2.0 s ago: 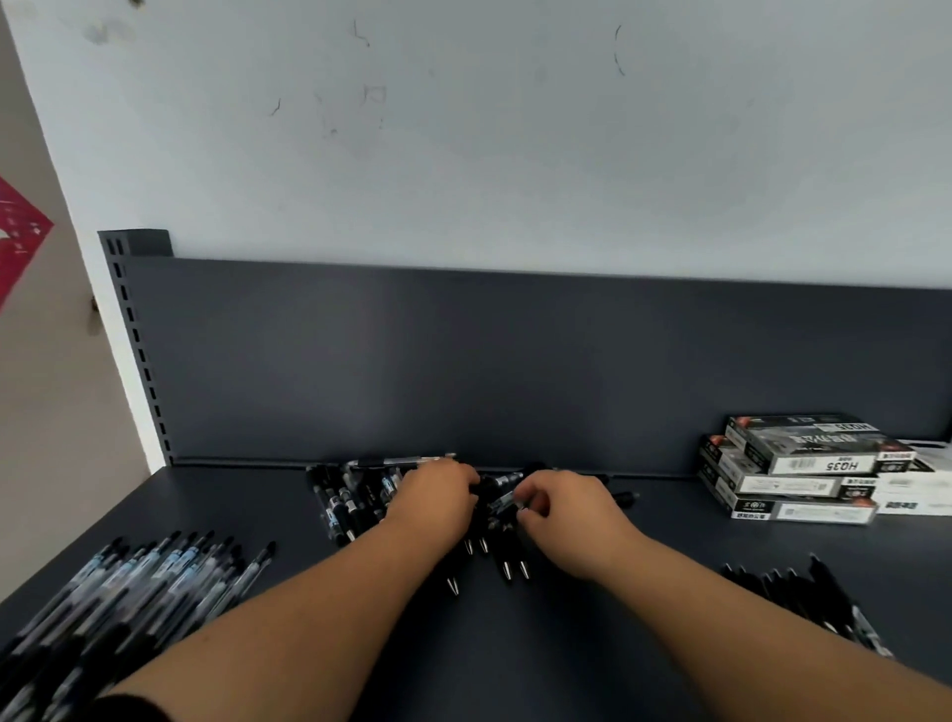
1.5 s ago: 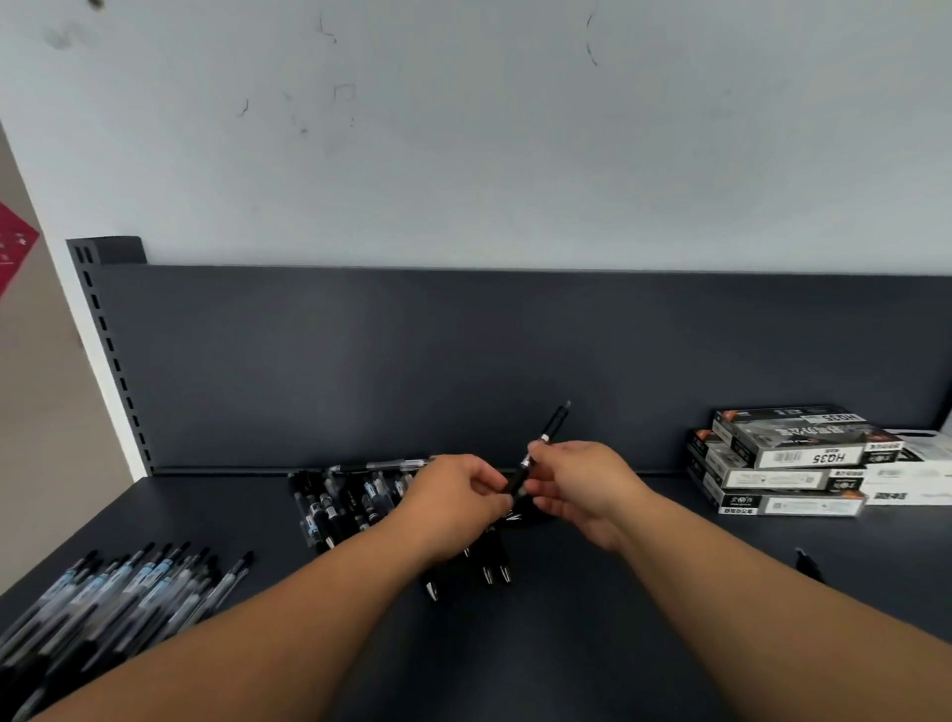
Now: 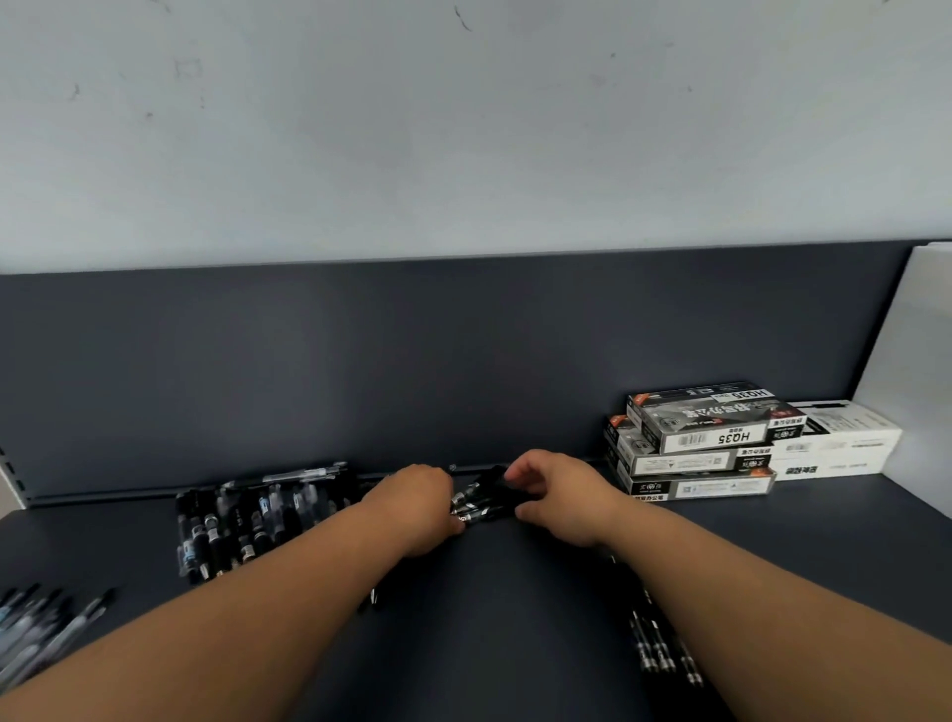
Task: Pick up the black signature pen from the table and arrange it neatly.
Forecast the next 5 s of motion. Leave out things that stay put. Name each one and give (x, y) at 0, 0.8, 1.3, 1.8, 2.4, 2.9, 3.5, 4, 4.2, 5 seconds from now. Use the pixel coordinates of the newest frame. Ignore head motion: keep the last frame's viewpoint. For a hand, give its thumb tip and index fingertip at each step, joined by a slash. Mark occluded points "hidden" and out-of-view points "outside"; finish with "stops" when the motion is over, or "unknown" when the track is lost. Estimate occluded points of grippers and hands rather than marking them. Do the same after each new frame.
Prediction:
bunch of black pens: (483, 500) (488, 457) (444, 473) (668, 536) (693, 626) (691, 634) hidden hidden hidden hidden
black pen with silver tip: hidden hidden hidden (587, 594) (628, 646) (614, 641) (588, 665) hidden hidden hidden
small bunch of black pens: hidden hidden hidden hidden hidden hidden hidden (362, 554) (362, 554) (402, 552)
left hand: (463, 517)/(447, 501) (465, 488)/(474, 483) (448, 533)/(446, 534) (630, 631)/(599, 571) (679, 672)/(619, 590) (673, 656)/(597, 571) (480, 633)/(456, 567) (307, 567)/(308, 524) (311, 555)/(312, 518) (362, 532)/(325, 531)
right hand: (515, 509)/(504, 476) (483, 478)/(500, 464) (413, 491)/(422, 498) (631, 506)/(671, 531) (668, 603)/(734, 593) (666, 601)/(711, 584) (448, 567)/(473, 508) (355, 543)/(375, 501) (336, 550)/(347, 533) (380, 554)/(406, 529)

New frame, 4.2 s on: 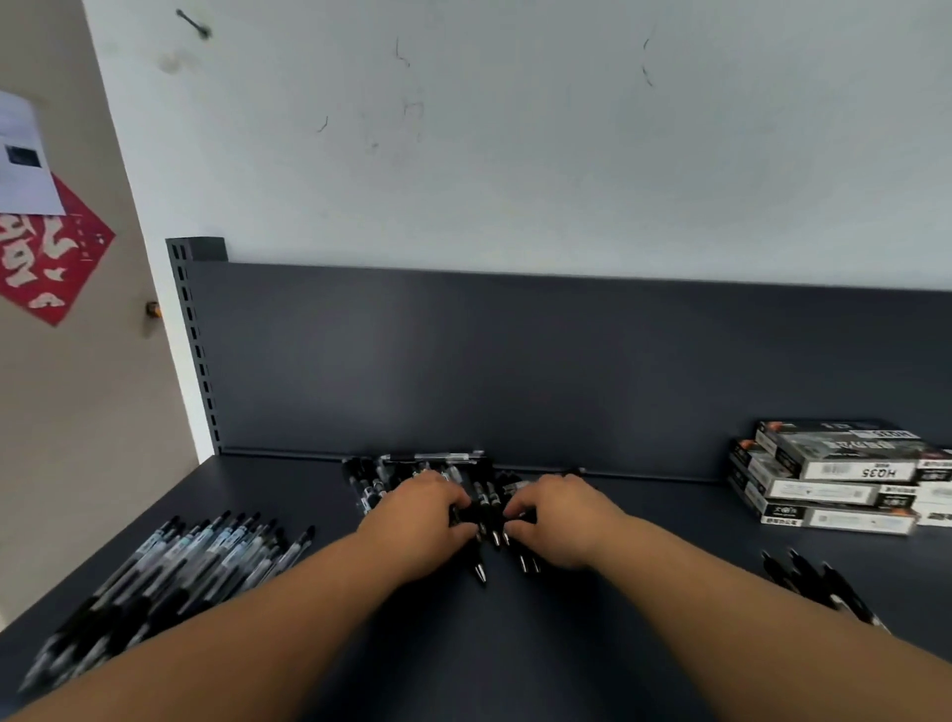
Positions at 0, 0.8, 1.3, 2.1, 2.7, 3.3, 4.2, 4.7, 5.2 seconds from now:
pair of black pens: hidden (489, 523) (477, 511) (626, 565) (784, 647) (771, 637) hidden hidden hidden
small bunch of black pens: (519, 529) (553, 534) (536, 525) (691, 522) (810, 616) (801, 628) hidden hidden hidden
clear pen with black grip: (650, 544) (650, 544) (650, 544) (650, 544) (650, 544) (650, 544) (645, 546) (645, 513) (573, 486)
clear pen with black grip: (569, 496) (569, 496) (569, 496) (569, 496) (569, 496) (569, 496) (569, 496) (572, 497) (519, 493)
left hand: (479, 523)/(471, 493) (515, 511)/(479, 507) (499, 499)/(469, 507) (644, 557)/(618, 590) (787, 602)/(769, 655) (777, 632)/(756, 606) (580, 537)/(579, 542) (559, 493)/(547, 477) (508, 471)/(506, 467)
right hand: (502, 522)/(502, 510) (537, 532)/(554, 515) (530, 526)/(548, 533) (678, 517)/(688, 552) (797, 603)/(838, 623) (805, 614)/(798, 572) (643, 547)/(641, 520) (637, 480)/(631, 506) (570, 448)/(558, 468)

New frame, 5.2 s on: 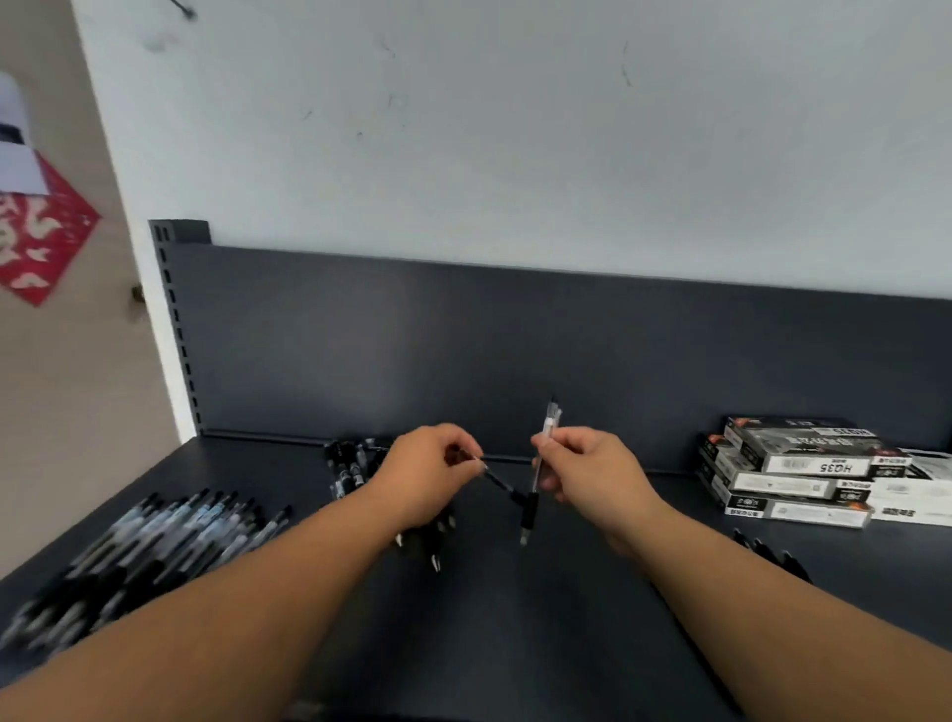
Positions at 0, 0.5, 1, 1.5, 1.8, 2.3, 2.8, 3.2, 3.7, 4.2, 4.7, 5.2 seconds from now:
clear pen with black grip: (538, 469) (281, 525) (289, 566) (274, 567) hidden hidden hidden hidden hidden hidden hidden hidden
clear pen with black grip: (491, 478) (212, 498) (259, 564) (257, 571) hidden hidden hidden hidden hidden hidden hidden hidden
clear pen with blue label: (415, 448) (415, 448) (415, 448) (415, 448) (415, 448) (428, 453) (422, 446) (394, 405) (387, 416) (391, 417) (400, 426) (400, 429)
left hand: (482, 456)/(479, 452) (202, 437)/(204, 443) (283, 515)/(282, 481) (284, 498)/(295, 471) (327, 474)/(329, 473) (416, 462)/(418, 438) (428, 441)/(437, 434) (397, 408)/(404, 397) (388, 412)/(391, 400) (391, 413)/(393, 405) (400, 422)/(402, 413) (399, 427)/(402, 415)
right hand: (541, 435)/(529, 454) (276, 482)/(266, 506) (289, 565)/(312, 515) (320, 514)/(332, 483) (423, 466)/(428, 448) (449, 456)/(452, 434) (450, 439)/(446, 434) (425, 480)/(428, 478) (428, 492)/(451, 494) (421, 500)/(447, 492) (430, 505)/(458, 501) (427, 510)/(434, 505)

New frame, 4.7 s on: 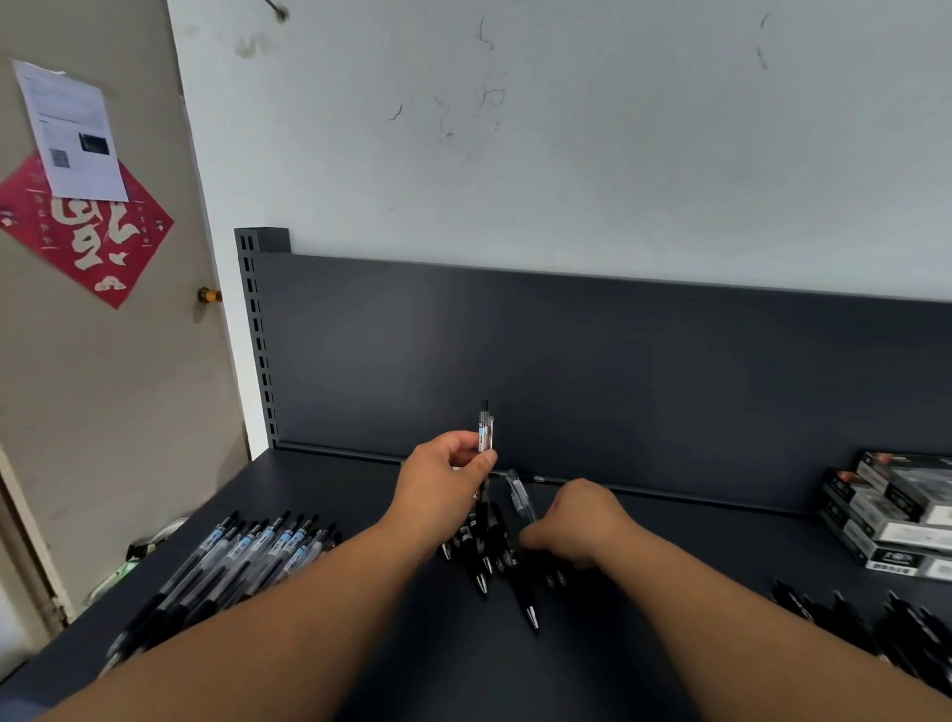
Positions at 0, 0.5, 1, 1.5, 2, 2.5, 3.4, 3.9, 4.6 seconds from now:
clear pen with blue label: (485, 450) (485, 454) (434, 445) (303, 553) (318, 563) hidden hidden hidden hidden
pair of clear pens: (527, 514) (518, 519) (473, 485) (330, 582) (333, 594) (340, 589) hidden hidden hidden
clear pen with blue label: hidden hidden hidden hidden hidden hidden (481, 503) (480, 500) (498, 479)
left hand: (490, 448)/(490, 437) (489, 453)/(490, 439) (442, 435)/(444, 429) (325, 548)/(306, 549) (333, 541)/(334, 500) (352, 571)/(359, 519) (426, 493)/(408, 497) (428, 497)/(404, 513) (449, 446)/(463, 452)
right hand: (521, 540)/(552, 537) (519, 547)/(526, 541) (462, 504)/(471, 491) (305, 590)/(339, 558) (301, 636)/(337, 570) (317, 625)/(356, 548) (481, 496)/(497, 480) (464, 506)/(487, 509) (493, 478)/(506, 504)

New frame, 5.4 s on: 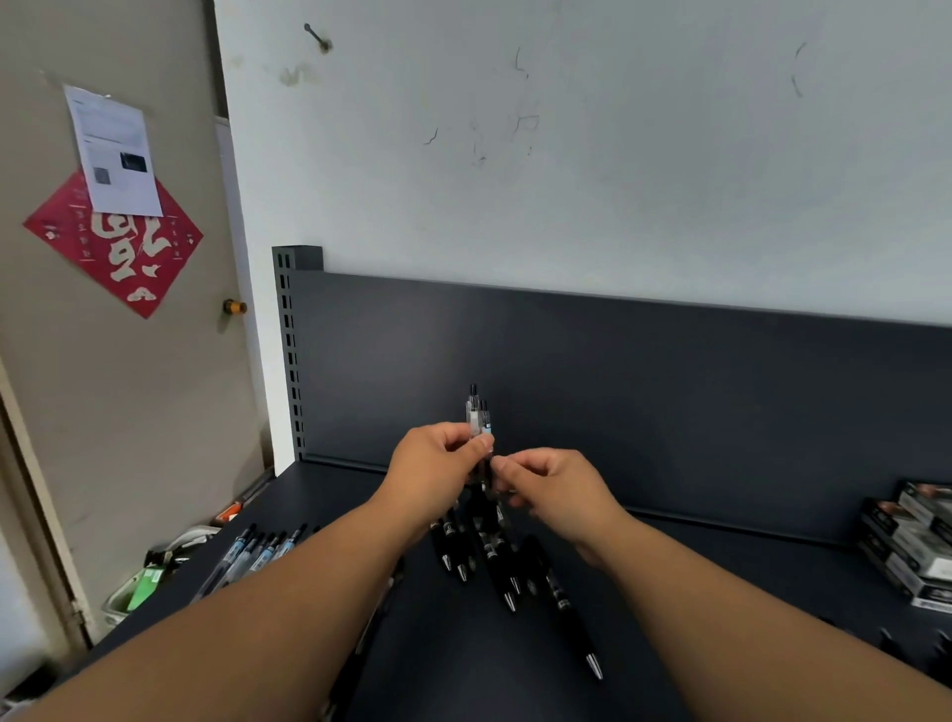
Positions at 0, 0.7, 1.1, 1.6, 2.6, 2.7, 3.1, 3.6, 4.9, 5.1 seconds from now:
clear pen with black grip: (474, 439) (458, 497) (368, 483) (230, 543) hidden hidden hidden hidden hidden hidden
clear pen with blue label: (485, 454) (469, 511) (383, 498) (239, 557) hidden hidden hidden hidden hidden hidden
clear pen with black grip: hidden (516, 514) (434, 520) (303, 564) (282, 600) (282, 596) hidden hidden hidden hidden
clear pen with black grip: hidden hidden hidden (508, 496) (508, 496) (508, 496) (508, 496) (516, 490) (564, 514) (581, 525)
left hand: (487, 432)/(492, 437) (475, 476)/(470, 493) (392, 452)/(384, 461) (261, 527)/(245, 539) (272, 573)/(298, 530) (276, 566)/(298, 523) (351, 532)/(356, 491) (452, 497)/(452, 492) (494, 532)/(473, 547) (494, 531)/(481, 555)
right hand: (494, 461)/(488, 472) (503, 497)/(531, 519) (424, 491)/(423, 486) (302, 547)/(307, 560) (277, 605)/(303, 554) (282, 600)/(309, 550) (374, 558)/(406, 512) (529, 499)/(528, 475) (583, 523)/(573, 535) (607, 544)/(592, 548)

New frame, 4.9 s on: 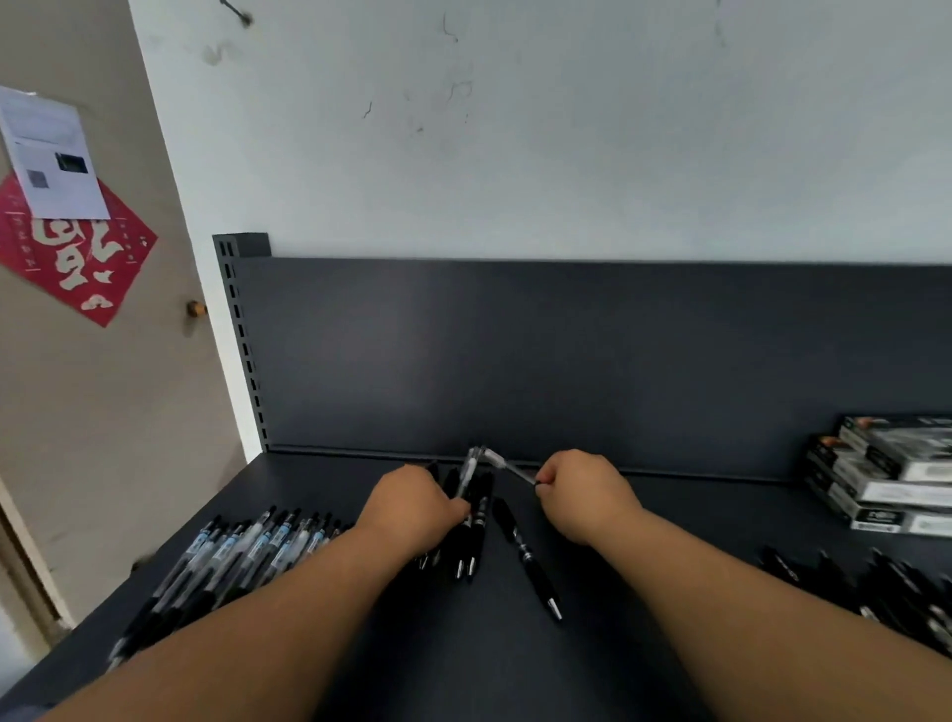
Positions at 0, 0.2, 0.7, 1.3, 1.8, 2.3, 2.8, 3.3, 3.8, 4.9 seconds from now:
clear pen with black grip: (461, 488) (462, 487) (572, 487) (845, 599) (830, 578) (428, 518) hidden hidden hidden hidden
clear pen with black grip: (527, 476) (541, 484) (642, 505) (902, 597) (831, 562) (427, 497) hidden hidden hidden hidden
pair of black pens: hidden hidden (433, 514) (433, 514) (433, 514) (433, 514) (433, 514) (433, 514) (441, 516) (720, 541)
small bunch of black pens: (473, 529) (473, 529) (473, 529) (473, 529) (473, 529) (473, 529) (473, 529) (474, 523) (494, 524) (788, 544)
left hand: (458, 500)/(440, 516) (457, 498)/(445, 521) (573, 500)/(562, 529) (849, 594)/(835, 614) (847, 580)/(857, 606) (427, 519)/(422, 541) (324, 572)/(308, 536) (362, 531)/(347, 520) (461, 524)/(424, 511) (748, 554)/(730, 576)
right hand: (545, 483)/(537, 495) (566, 499)/(553, 505) (665, 523)/(652, 527) (919, 629)/(871, 563) (849, 617)/(857, 626) (540, 565)/(543, 543) (492, 558)/(503, 518) (465, 539)/(510, 510) (479, 543)/(510, 529) (776, 573)/(815, 570)

